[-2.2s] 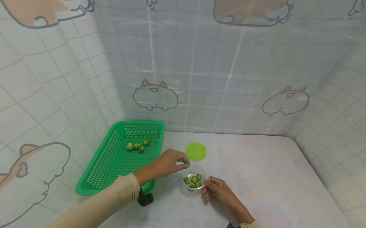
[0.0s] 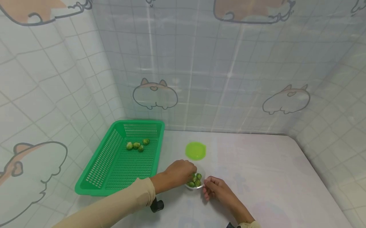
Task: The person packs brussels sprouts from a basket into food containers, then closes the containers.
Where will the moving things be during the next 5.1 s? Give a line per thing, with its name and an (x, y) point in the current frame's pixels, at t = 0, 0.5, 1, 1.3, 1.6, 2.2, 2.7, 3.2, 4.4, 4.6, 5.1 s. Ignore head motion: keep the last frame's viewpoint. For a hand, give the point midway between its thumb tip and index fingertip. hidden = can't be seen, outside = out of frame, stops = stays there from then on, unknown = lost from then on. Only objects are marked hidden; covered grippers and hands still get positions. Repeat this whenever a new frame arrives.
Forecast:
left hand: (186, 179) (186, 172) (178, 163) (166, 154) (153, 145) (141, 142) (140, 144) (138, 146) stops

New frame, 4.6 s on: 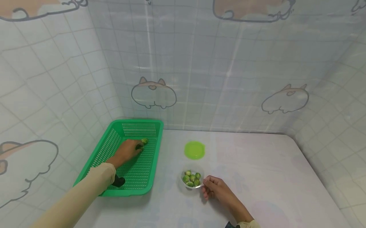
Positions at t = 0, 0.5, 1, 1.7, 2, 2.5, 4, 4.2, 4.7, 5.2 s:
small dark green brussels sprout: (141, 148) (142, 147) (143, 145) (146, 143) (148, 143) (153, 144) (185, 160) (189, 163) (195, 171) (199, 175)
left hand: (136, 149) (137, 148) (136, 147) (140, 145) (142, 145) (146, 146) (181, 162) (185, 164) (191, 174) (196, 179)

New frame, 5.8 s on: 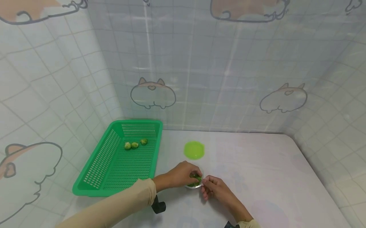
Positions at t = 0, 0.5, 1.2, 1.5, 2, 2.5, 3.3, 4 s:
left hand: (196, 182) (195, 181) (186, 165) (179, 160) (164, 151) (147, 144) (128, 141) (123, 141)

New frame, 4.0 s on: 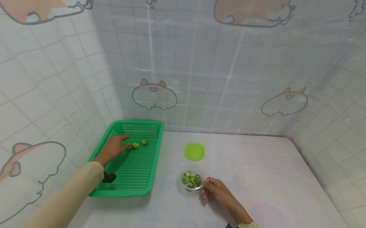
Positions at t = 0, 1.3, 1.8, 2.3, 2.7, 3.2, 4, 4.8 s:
large pale brussels sprout: (129, 147) (127, 147) (127, 148) (128, 148) (129, 146) (131, 144) (138, 142) (153, 144)
left hand: (124, 142) (123, 147) (122, 147) (123, 147) (123, 146) (125, 144) (133, 142) (150, 144)

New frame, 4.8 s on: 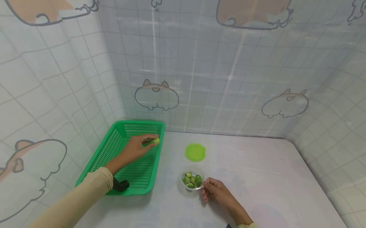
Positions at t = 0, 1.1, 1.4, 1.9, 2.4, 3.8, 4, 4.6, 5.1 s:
large pale brussels sprout: (156, 141) (181, 159) (186, 166) (190, 174) (191, 179) (189, 181) stops
left hand: (152, 143) (177, 162) (183, 168) (186, 176) (187, 183) (187, 184) (186, 182) (177, 167) (162, 149)

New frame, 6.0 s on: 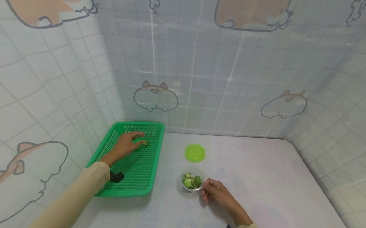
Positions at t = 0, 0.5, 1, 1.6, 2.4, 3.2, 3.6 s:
light green brussels sprout: (135, 147) (135, 147) (135, 146) (135, 147) (135, 140) (157, 142) (174, 150)
left hand: (139, 140) (132, 142) (130, 146) (130, 147) (132, 141) (154, 144) (171, 154)

